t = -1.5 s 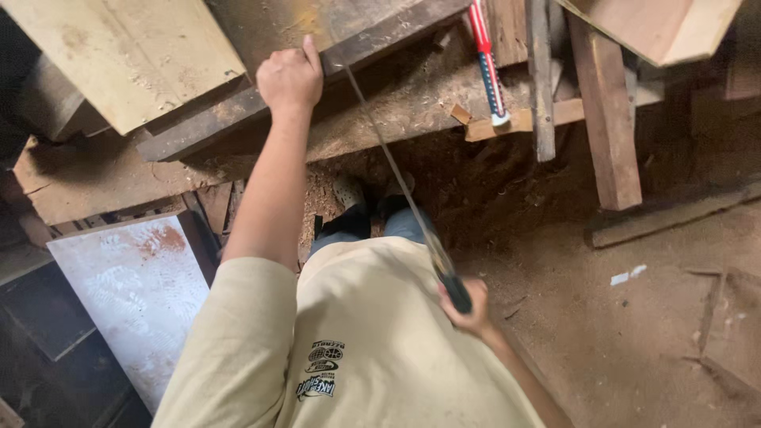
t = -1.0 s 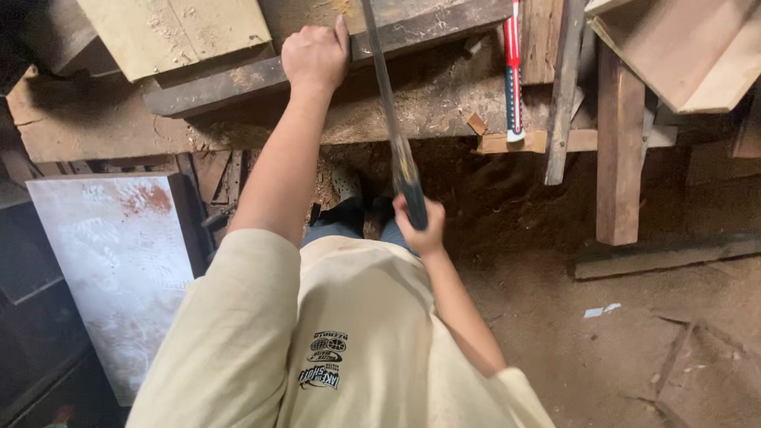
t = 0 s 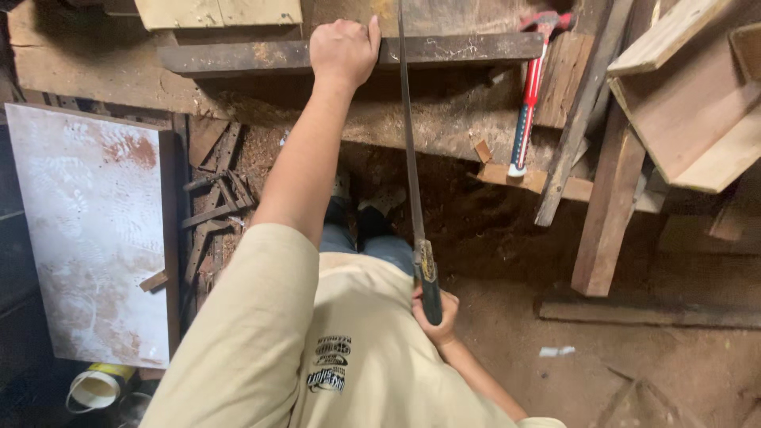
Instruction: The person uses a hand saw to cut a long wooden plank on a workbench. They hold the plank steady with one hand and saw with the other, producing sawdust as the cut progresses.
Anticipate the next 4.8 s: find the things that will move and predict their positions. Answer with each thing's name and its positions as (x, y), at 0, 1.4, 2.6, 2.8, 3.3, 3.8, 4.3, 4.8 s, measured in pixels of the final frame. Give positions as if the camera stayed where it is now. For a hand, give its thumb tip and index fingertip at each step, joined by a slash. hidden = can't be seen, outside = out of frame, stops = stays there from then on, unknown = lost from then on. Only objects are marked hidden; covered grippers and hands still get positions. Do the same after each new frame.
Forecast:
hand saw with dark handle: (413, 172) (419, 188) (412, 147) (417, 160) (411, 144) (412, 90) (417, 145) (425, 170)
long dark wooden plank: (352, 53) (368, 50) (366, 54) (367, 53) (363, 53) (370, 50) (368, 54) (375, 55)
left hand: (375, 21)/(358, 51) (382, 14)/(360, 52) (383, 17)/(363, 57) (382, 17)/(363, 54) (383, 15)/(363, 56) (381, 17)/(360, 59) (384, 17)/(363, 55) (389, 21)/(369, 63)
right hand: (415, 303)/(416, 299) (425, 308)/(423, 307) (412, 260)/(413, 269) (422, 276)/(422, 279) (413, 263)/(411, 265) (404, 184)/(403, 183) (426, 263)/(425, 265) (433, 297)/(432, 297)

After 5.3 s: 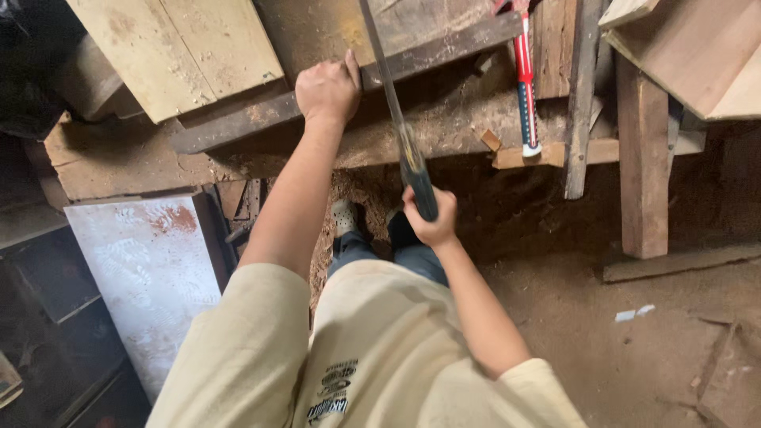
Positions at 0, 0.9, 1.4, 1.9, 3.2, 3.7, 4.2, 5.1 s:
hand saw with dark handle: (394, 107) (415, 160) (396, 104) (435, 201) (415, 170) (398, 104) (412, 153) (398, 112)
right hand: (412, 204)/(412, 204) (447, 277)/(447, 277) (405, 192)/(405, 191) (473, 333)/(472, 331) (446, 305)/(446, 301) (410, 199)/(409, 197) (439, 270)/(437, 269) (408, 216)/(406, 212)

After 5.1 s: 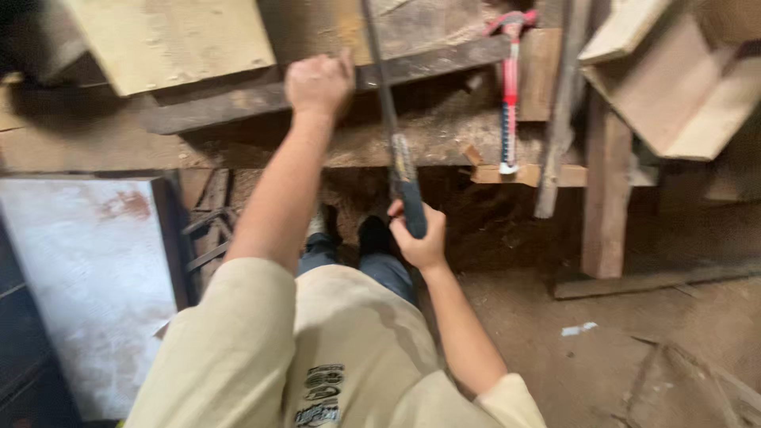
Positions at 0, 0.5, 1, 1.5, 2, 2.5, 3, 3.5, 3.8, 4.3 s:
hand saw with dark handle: (389, 117) (407, 178) (423, 221) (398, 169) (388, 131) (387, 153) (399, 180) (457, 184) (396, 160) (406, 158)
long dark wooden plank: (329, 83) (324, 86) (330, 86) (326, 76) (327, 77) (322, 73) (323, 69) stops
left hand: (340, 53)/(327, 94) (338, 48)/(327, 86) (342, 46)/(331, 83) (336, 37)/(323, 75) (334, 37)/(317, 72) (329, 38)/(317, 77) (333, 35)/(321, 66) (334, 23)/(320, 49) (322, 11)/(310, 42) (329, 21)/(311, 39)
right hand: (393, 220)/(391, 216) (444, 312)/(441, 310) (452, 365)/(447, 357) (424, 293)/(425, 290) (399, 218)/(398, 216) (408, 255)/(407, 254) (423, 305)/(425, 309) (454, 307)/(456, 302) (426, 282)/(424, 279) (435, 280)/(432, 277)

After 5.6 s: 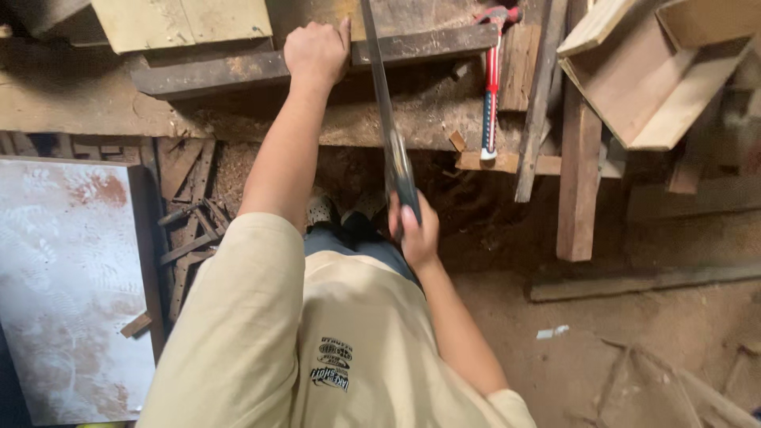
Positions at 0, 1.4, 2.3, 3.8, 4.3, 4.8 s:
hand saw with dark handle: (386, 119) (382, 115) (403, 185) (398, 168) (395, 145) (393, 98)
long dark wooden plank: (317, 62) (315, 62) (319, 64) (329, 61) stops
left hand: (350, 21)/(331, 50) (340, 24)/(333, 50) (345, 26)/(332, 44) (346, 27)/(331, 35) stops
right hand: (406, 211)/(394, 203) (400, 216)/(393, 215) (433, 318)/(422, 310) (428, 295)/(418, 290) (414, 253)/(409, 253) (410, 182)/(399, 178)

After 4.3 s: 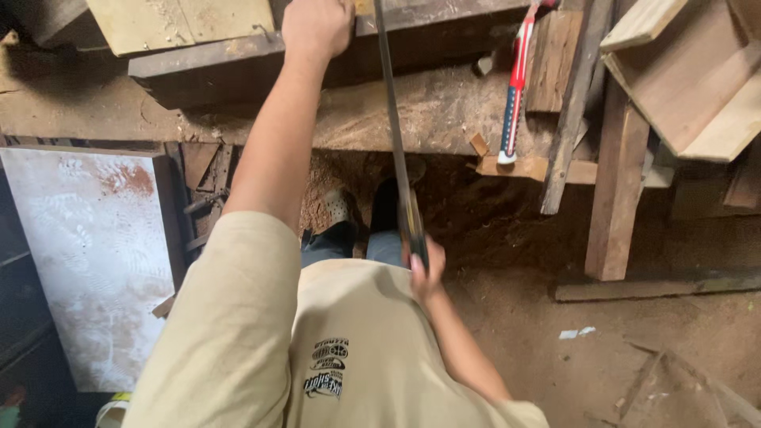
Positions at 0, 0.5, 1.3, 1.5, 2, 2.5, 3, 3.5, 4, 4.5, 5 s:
hand saw with dark handle: (397, 143) (393, 95) (388, 134) (401, 156) (391, 124) (388, 102) (389, 111) (397, 139) (420, 189) (430, 193) (419, 159)
long dark wooden plank: (329, 45) (334, 46) (321, 51) (324, 46) (324, 56) (318, 53) stops
left hand: (344, 13)/(335, 18) (348, 1)/(331, 13) outside/(330, 23) outside/(332, 31) (341, 8)/(330, 33) (340, 11)/(331, 27) (342, 16)/(334, 34) (345, 15)/(338, 28) (351, 16)/(342, 26) (353, 16)/(344, 30) (359, 13)/(350, 23)
right hand: (412, 258)/(409, 255) (408, 187)/(398, 180) (402, 248)/(398, 241) (427, 294)/(419, 288) (411, 232)/(405, 220) (406, 191)/(401, 197) (416, 210)/(407, 207) (427, 266)/(415, 255) (471, 336)/(453, 327) (486, 353)/(470, 328) (465, 309)/(456, 299)

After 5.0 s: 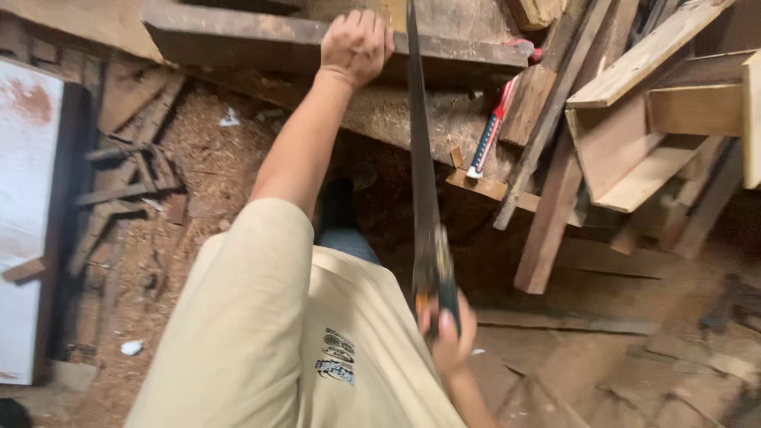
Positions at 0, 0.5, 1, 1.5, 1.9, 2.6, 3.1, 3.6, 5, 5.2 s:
hand saw with dark handle: (423, 172) (416, 133) (417, 116) (404, 151) (403, 90) (398, 119) (402, 92) (396, 143) (390, 112) (385, 110)
left hand: (391, 28)/(377, 33) (389, 30)/(375, 31) (383, 38)/(371, 37) (377, 34)/(365, 35) (370, 41)/(359, 30) (376, 30)/(347, 47) (371, 23)/(346, 49) (371, 21)/(347, 45) (364, 11)/(345, 37) (367, 13)/(349, 34)
right hand: (445, 311)/(430, 303) (423, 241)/(413, 238) (426, 213)/(411, 213) (416, 284)/(404, 268) (408, 202)/(396, 200) (394, 241)/(386, 239) (392, 184)/(387, 185) (393, 264)/(393, 257) (369, 216)/(378, 226) (364, 227)/(373, 235)

